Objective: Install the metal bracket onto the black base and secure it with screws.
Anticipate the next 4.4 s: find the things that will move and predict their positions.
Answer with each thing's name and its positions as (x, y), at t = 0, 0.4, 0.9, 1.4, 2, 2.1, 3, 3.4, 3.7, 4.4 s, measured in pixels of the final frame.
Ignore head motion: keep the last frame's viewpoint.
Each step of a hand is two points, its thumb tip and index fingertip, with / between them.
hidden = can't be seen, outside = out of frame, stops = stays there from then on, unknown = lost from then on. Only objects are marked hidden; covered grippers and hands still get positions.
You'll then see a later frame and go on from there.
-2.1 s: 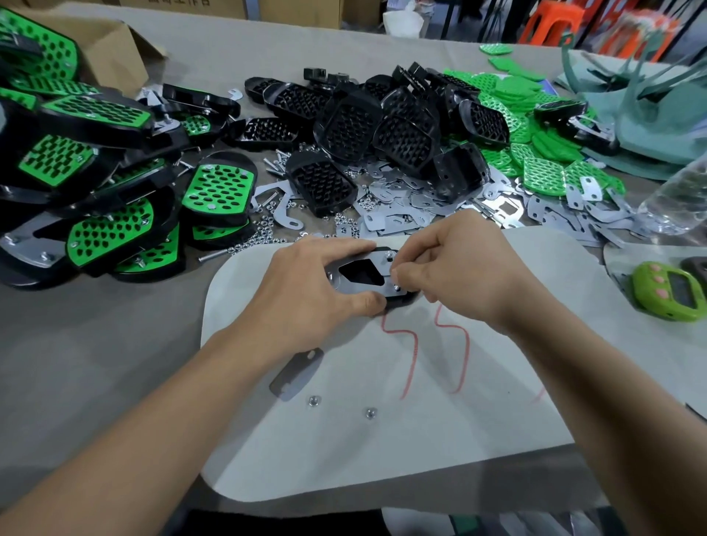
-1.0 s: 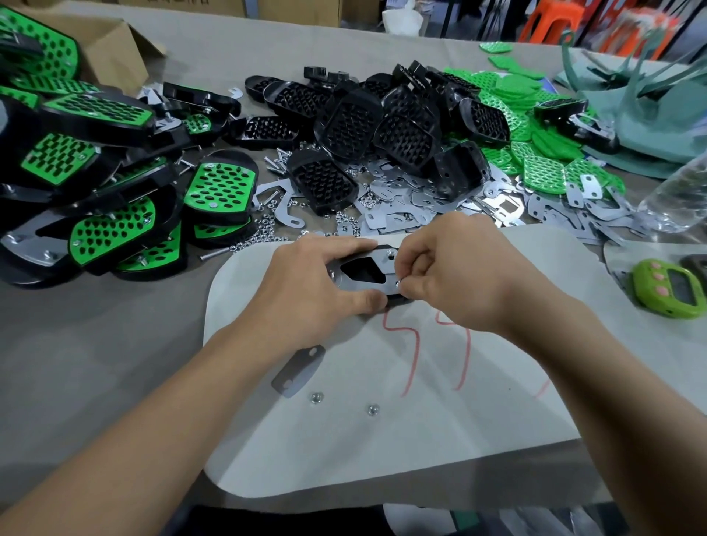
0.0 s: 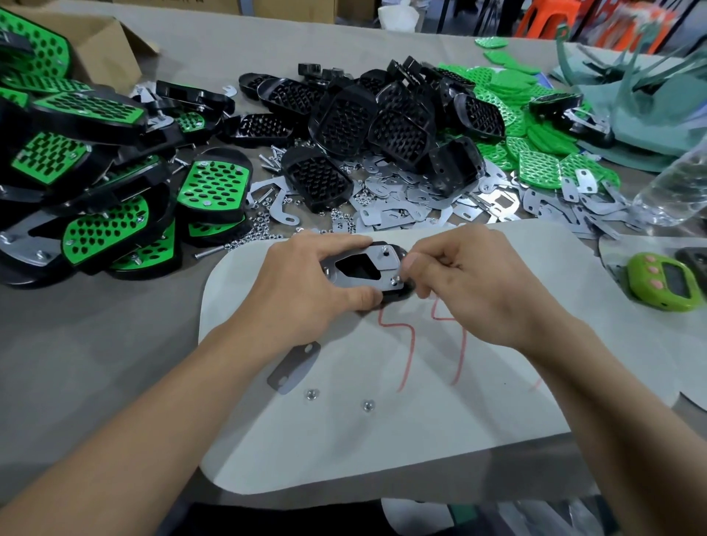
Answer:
left hand: (382, 295)/(371, 235) (383, 300)/(376, 239) (383, 298)/(374, 239) (383, 299)/(373, 241) (389, 296)/(377, 242) (390, 299)/(377, 242) (385, 296)/(378, 240) (387, 297)/(376, 240) (384, 297)/(373, 238) (398, 301)/(373, 227)
right hand: (410, 259)/(415, 285) (418, 252)/(425, 291) (418, 258)/(410, 288) (410, 274)/(392, 286) (413, 291)/(395, 272) (403, 290)/(392, 277) (392, 272)/(412, 281) (399, 287)/(415, 289) (408, 279)/(415, 284) (398, 292)/(406, 301)

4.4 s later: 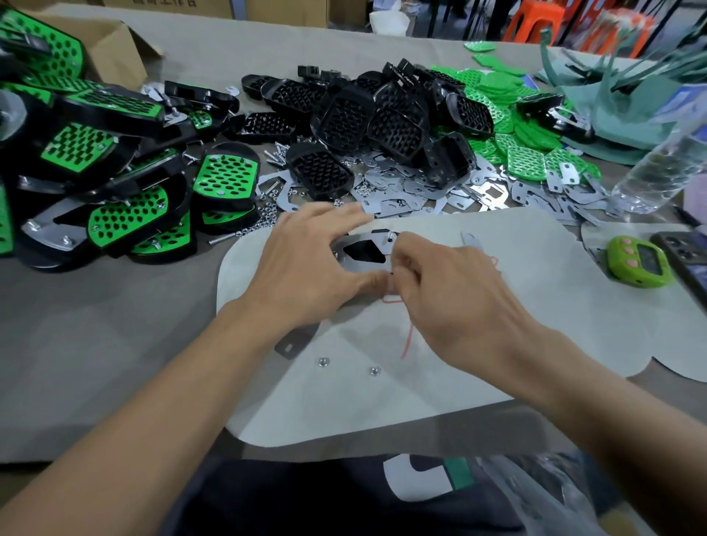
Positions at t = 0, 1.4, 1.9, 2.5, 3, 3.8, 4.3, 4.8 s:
black base with metal plate: (368, 252) (356, 263) (353, 272) (348, 267) (343, 263) (346, 266) (343, 265) (340, 264)
small silver nut: (374, 371) (337, 255) hidden hidden (333, 258) (331, 257) (334, 259) (337, 260)
left hand: (399, 278)/(374, 213) (350, 291)/(357, 211) (345, 290)/(342, 192) (331, 287)/(342, 203) (352, 291)/(346, 200) (350, 290)/(354, 216) (348, 293)/(358, 217) (348, 295)/(351, 253)
right hand: (399, 268)/(407, 276) (349, 246)/(330, 238) (338, 247)/(330, 255) (323, 240)/(327, 244) (349, 248)/(324, 256) (348, 241)/(334, 252) (316, 242)/(330, 254) (348, 244)/(338, 246)

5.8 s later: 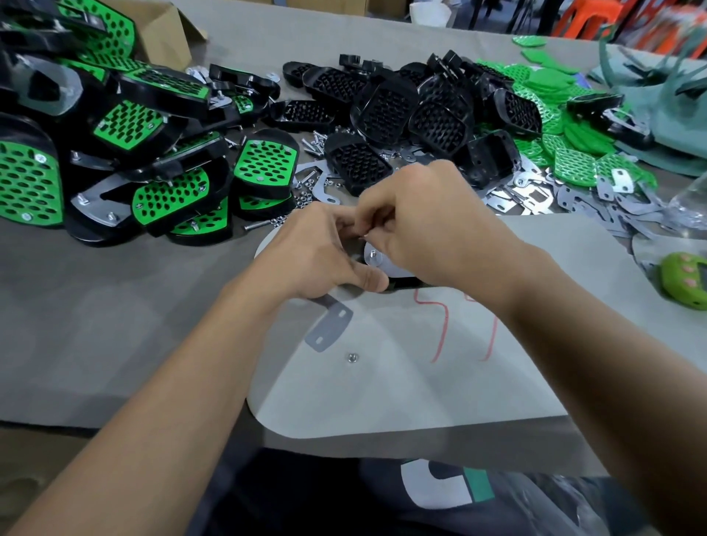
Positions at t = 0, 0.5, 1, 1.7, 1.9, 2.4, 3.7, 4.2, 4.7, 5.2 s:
black base with metal plate: (387, 263) (406, 256) (395, 263) (388, 276) (379, 274) (389, 267) (400, 261) (389, 259) hidden hidden
left hand: (383, 287)/(377, 253) (367, 276)/(388, 224) (385, 288)/(394, 223) (381, 292)/(390, 240) (381, 290)/(393, 237) (385, 289)/(392, 231) (383, 290)/(386, 224) (387, 291)/(396, 228) (376, 290)/(394, 243) (363, 279)/(388, 250)
right hand: (378, 230)/(363, 237) (348, 352)/(356, 347) (391, 242)/(382, 246) (369, 246)/(373, 250) (362, 243)/(374, 246) (380, 230)/(375, 251) (401, 252)/(416, 268) (396, 250)/(376, 250) (378, 254)/(383, 255) (373, 245)/(376, 254)

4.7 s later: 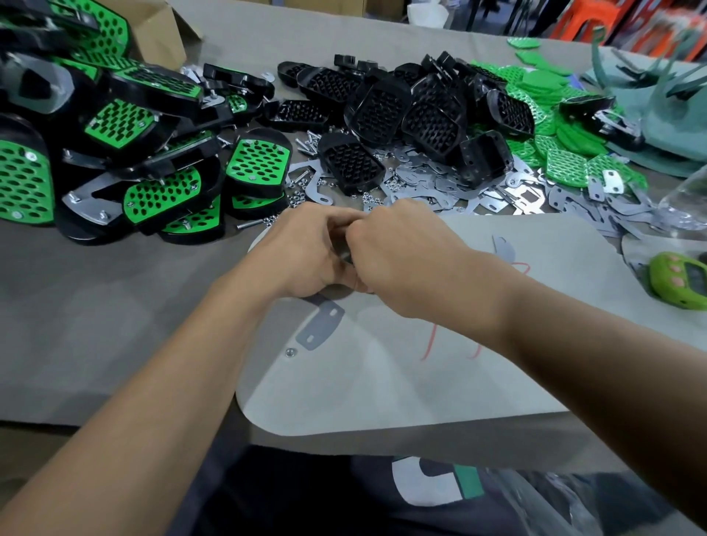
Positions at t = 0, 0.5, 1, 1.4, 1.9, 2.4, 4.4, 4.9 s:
black base with metal plate: hidden hidden hidden (405, 251) (382, 215) (365, 216) hidden (371, 197)
small silver nut: hidden hidden hidden (367, 249) (359, 188) (353, 186) hidden hidden
left hand: (367, 289)/(385, 242) (354, 278)/(378, 249) (356, 283)/(356, 259) (372, 283)/(393, 198) (358, 216)/(364, 194) (361, 194)/(360, 183) unknown
right hand: (369, 253)/(373, 254) (364, 244)/(366, 253) (346, 239)/(361, 237) (396, 248)/(392, 237) (379, 216)/(380, 206) (354, 184)/(368, 185) unknown

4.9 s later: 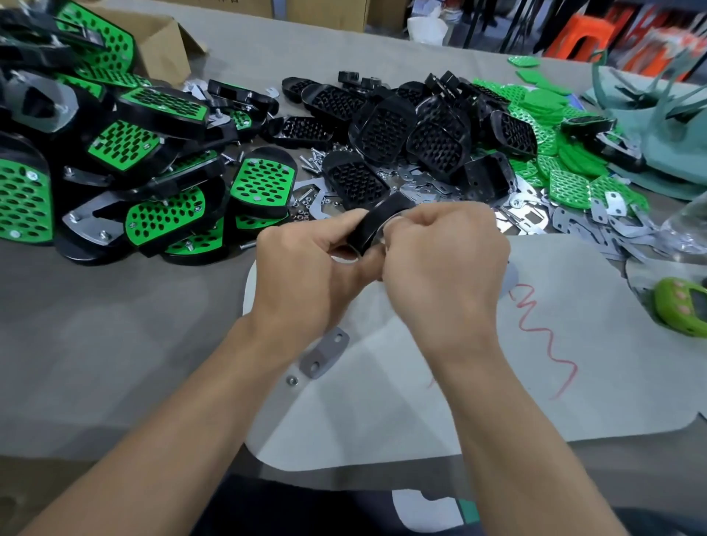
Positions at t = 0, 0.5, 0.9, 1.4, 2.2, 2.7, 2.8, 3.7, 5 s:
black base with metal plate: (379, 223) (376, 222) (380, 221) (378, 218) (377, 219) (379, 237) (382, 249) (397, 251) (389, 269)
left hand: (387, 240)/(380, 236) (383, 234)/(379, 240) (384, 238)/(380, 243) (391, 227)/(380, 228) (373, 237)/(371, 222) (363, 233)/(359, 203) (373, 238)/(366, 204) (370, 252)/(386, 204) (352, 277)/(395, 208)
right hand: (396, 231)/(395, 249) (391, 219)/(391, 244) (391, 240)/(387, 260) (396, 230)/(411, 263) (388, 230)/(382, 254) (414, 244)/(414, 215) (413, 249)/(408, 219) (428, 238)/(423, 223) (419, 241)/(420, 228)

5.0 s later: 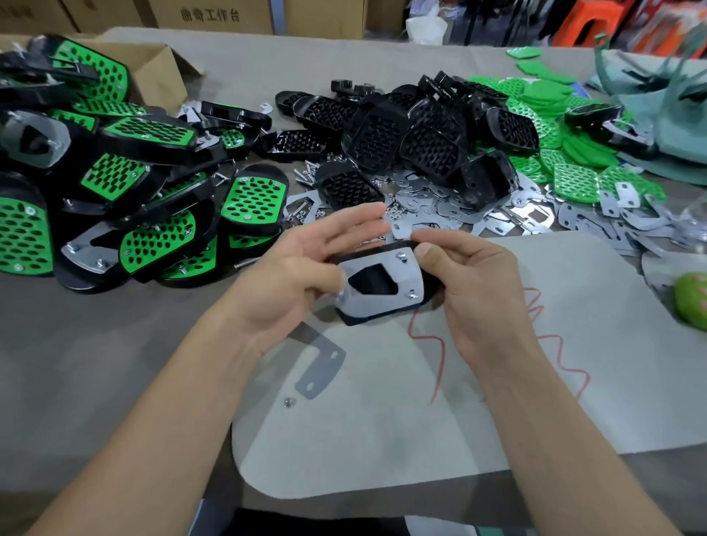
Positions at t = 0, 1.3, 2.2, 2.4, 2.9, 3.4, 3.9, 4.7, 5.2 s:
black base with metal plate: (382, 282) (360, 281) (352, 256) (351, 252) (346, 239) (346, 239) (344, 243) (339, 238) (343, 253)
left hand: (343, 293)/(384, 219) (376, 289)/(384, 237) (371, 262)/(369, 214) (364, 266)/(362, 201) (354, 252)/(351, 194) (349, 251)/(350, 200) (345, 260)/(350, 206) (346, 257)/(342, 193) (359, 256)/(335, 204)
right hand: (413, 250)/(412, 238) (408, 306)/(398, 290) (381, 241)/(380, 258) (374, 242)/(379, 258) (374, 240)/(364, 265) (362, 248)/(369, 272) (360, 256)/(361, 278) (366, 245)/(357, 262) (373, 249)/(379, 256)

